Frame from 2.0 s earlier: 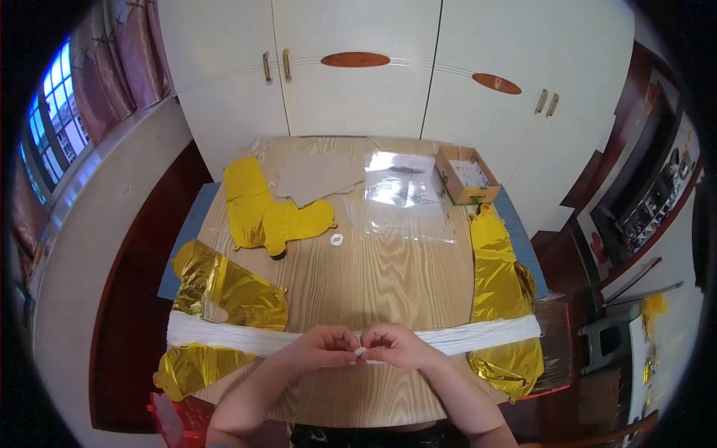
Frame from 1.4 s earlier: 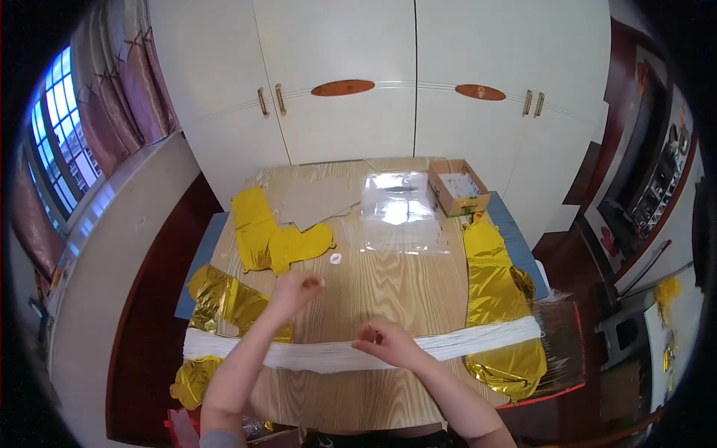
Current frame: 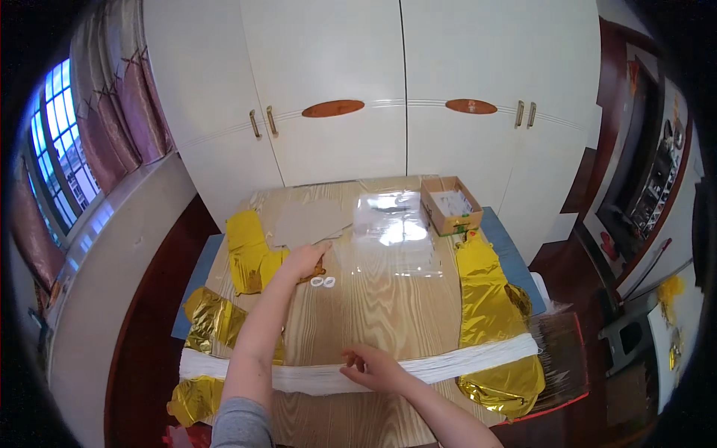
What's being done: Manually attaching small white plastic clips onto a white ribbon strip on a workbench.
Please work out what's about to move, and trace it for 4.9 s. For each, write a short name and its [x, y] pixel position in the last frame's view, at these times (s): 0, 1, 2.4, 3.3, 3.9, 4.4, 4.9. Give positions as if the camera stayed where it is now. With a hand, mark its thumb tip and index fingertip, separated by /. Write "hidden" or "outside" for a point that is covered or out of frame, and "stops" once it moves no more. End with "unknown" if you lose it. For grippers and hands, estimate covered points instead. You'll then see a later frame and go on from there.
flat gold L-shaped foil balloon: [261, 260] [244, 265] [240, 270] stops
small white ribbon coil: hidden hidden [350, 366] [349, 332] [313, 329] [293, 318] [306, 325]
left hand: [322, 258]/[327, 248] [269, 288]/[274, 268] [347, 370]/[345, 364] [321, 311]/[316, 310] [296, 322]/[303, 311] [284, 324]/[289, 319] [296, 319]/[304, 314]
right hand: [345, 370]/[345, 356] [347, 368]/[347, 355] [355, 368]/[351, 360] [372, 347]/[368, 354] [328, 329]/[329, 329] [320, 325]/[316, 322] [318, 334]/[320, 330]

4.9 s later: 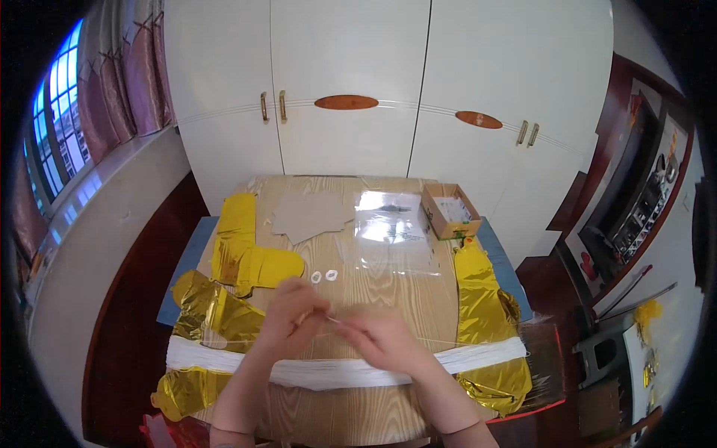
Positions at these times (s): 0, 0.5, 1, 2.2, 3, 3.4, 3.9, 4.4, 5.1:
small white ribbon coil: [328, 317] [321, 298] [334, 333] [333, 301] [338, 313] [334, 288] [344, 306] [335, 300] [328, 304]
left hand: [315, 311]/[326, 306] [321, 317]/[326, 310] [328, 330]/[338, 329] [327, 307]/[335, 303] [321, 314]/[337, 311] [327, 298]/[339, 285] [343, 318]/[346, 311] [332, 308]/[343, 305] [328, 307]/[327, 299]
right hand: [343, 327]/[342, 323] [340, 329]/[336, 326] [351, 313]/[347, 312] [346, 321]/[340, 317] [353, 307]/[347, 303] [341, 305]/[344, 302] [347, 309]/[355, 302] [355, 309]/[344, 302] [340, 305]/[338, 298]

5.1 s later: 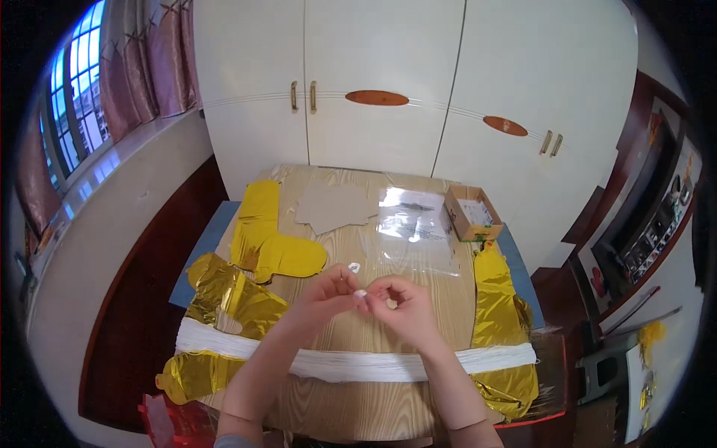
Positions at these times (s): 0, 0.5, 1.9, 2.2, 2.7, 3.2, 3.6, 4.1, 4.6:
small white ribbon coil: [360, 295] [348, 254] [345, 260] stops
small white ribbon coil: hidden hidden [368, 351] [367, 351] [370, 349] [370, 340] [371, 340] [387, 324] [362, 290]
left hand: [357, 298]/[357, 290] [271, 250]/[271, 241] outside outside outside [403, 403]/[403, 391] [372, 347]/[362, 344] [388, 331]/[387, 323] [324, 263]/[337, 257]
right hand: [368, 297]/[367, 290] [351, 250]/[354, 248] [375, 353]/[375, 350] [373, 353]/[374, 349] [375, 351]/[375, 347] [379, 351]/[379, 349] [378, 345]/[371, 340] [381, 341]/[379, 311] [375, 325]/[376, 337]

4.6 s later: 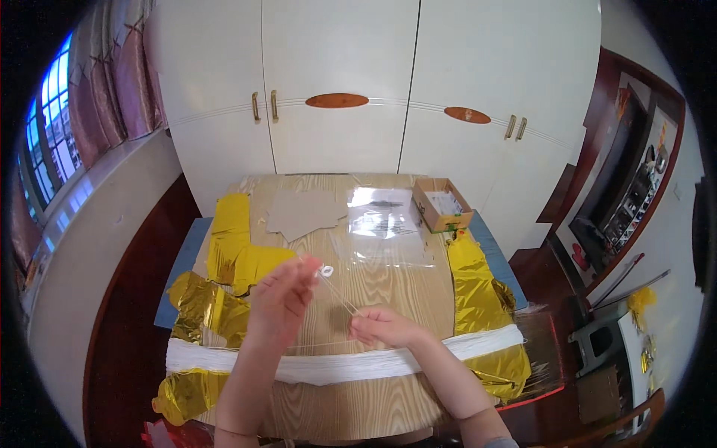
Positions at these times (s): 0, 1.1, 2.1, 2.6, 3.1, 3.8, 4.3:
small white ribbon coil: [333, 290] [342, 320] [344, 287] [342, 333] [350, 309] [354, 321] [348, 302]
left hand: [292, 267]/[304, 260] [326, 304]/[335, 299] [332, 299]/[343, 294] [333, 333]/[345, 340] [338, 309]/[345, 307] [341, 324]/[354, 326] [340, 308]/[352, 307]
right hand: [352, 323]/[355, 335] [357, 331]/[357, 328] [359, 335]/[356, 336] [360, 321]/[358, 321] [360, 328]/[353, 327] [368, 314]/[361, 313] [359, 330]/[355, 329]

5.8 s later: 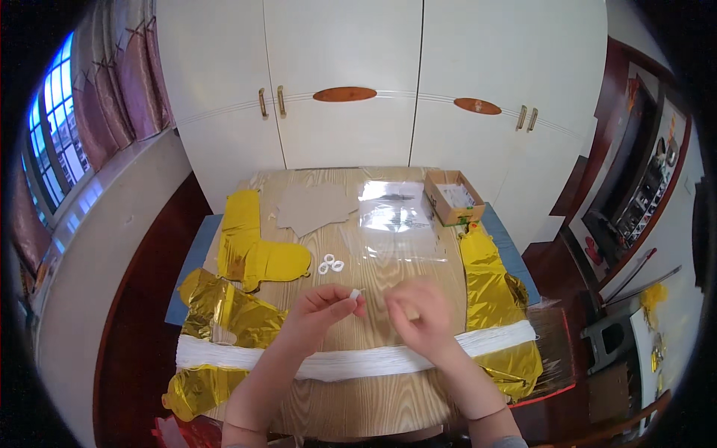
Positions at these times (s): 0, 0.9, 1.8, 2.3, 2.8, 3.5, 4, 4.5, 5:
small white ribbon coil: [355, 295] [350, 290] [341, 258] stops
small white ribbon coil: hidden hidden hidden hidden hidden [367, 350] [367, 351] [365, 359] [336, 327]
left hand: [349, 302]/[358, 300] [332, 285]/[329, 273] [284, 263]/[283, 255] [346, 323]/[346, 319] [355, 351]/[354, 346] [361, 357]/[357, 353] [360, 359]/[357, 355] [369, 367]/[368, 361] [297, 326]/[297, 315]
right hand: [388, 299]/[387, 292] [359, 287]/[358, 283] [344, 252]/[344, 251] [361, 330]/[357, 324] [382, 345]/[383, 341] [377, 354]/[378, 351] [378, 354]/[378, 349] [373, 367]/[364, 352] [378, 353]/[383, 355]

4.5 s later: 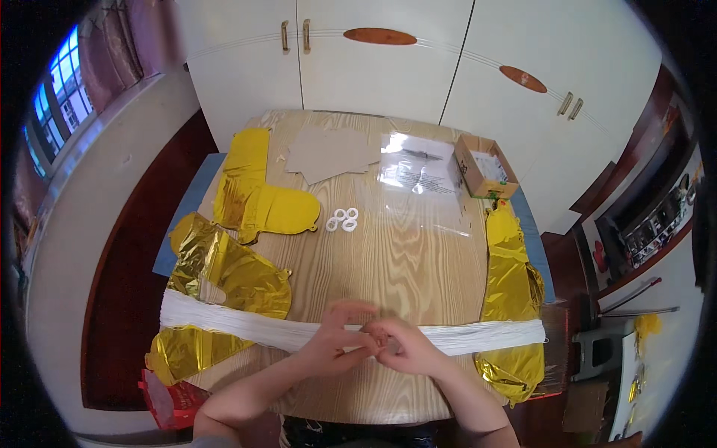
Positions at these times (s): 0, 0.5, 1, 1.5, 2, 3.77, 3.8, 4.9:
small white ribbon coil: [370, 342] [342, 302] [331, 309] [336, 292] [352, 300] [364, 347] [362, 337] [366, 323]
left hand: [373, 352]/[374, 346] [296, 297]/[297, 283] [289, 308]/[291, 312] [313, 293]/[318, 293] [342, 312]/[348, 307] [350, 345]/[365, 338] [351, 348]/[365, 340] [359, 332]/[369, 324]
right hand: [377, 351]/[369, 333] [386, 338]/[391, 341] [398, 319]/[394, 322] [385, 333]/[380, 330] [373, 358]/[367, 355] [372, 348]/[369, 344] [370, 351]/[367, 346] [372, 342]/[371, 338]

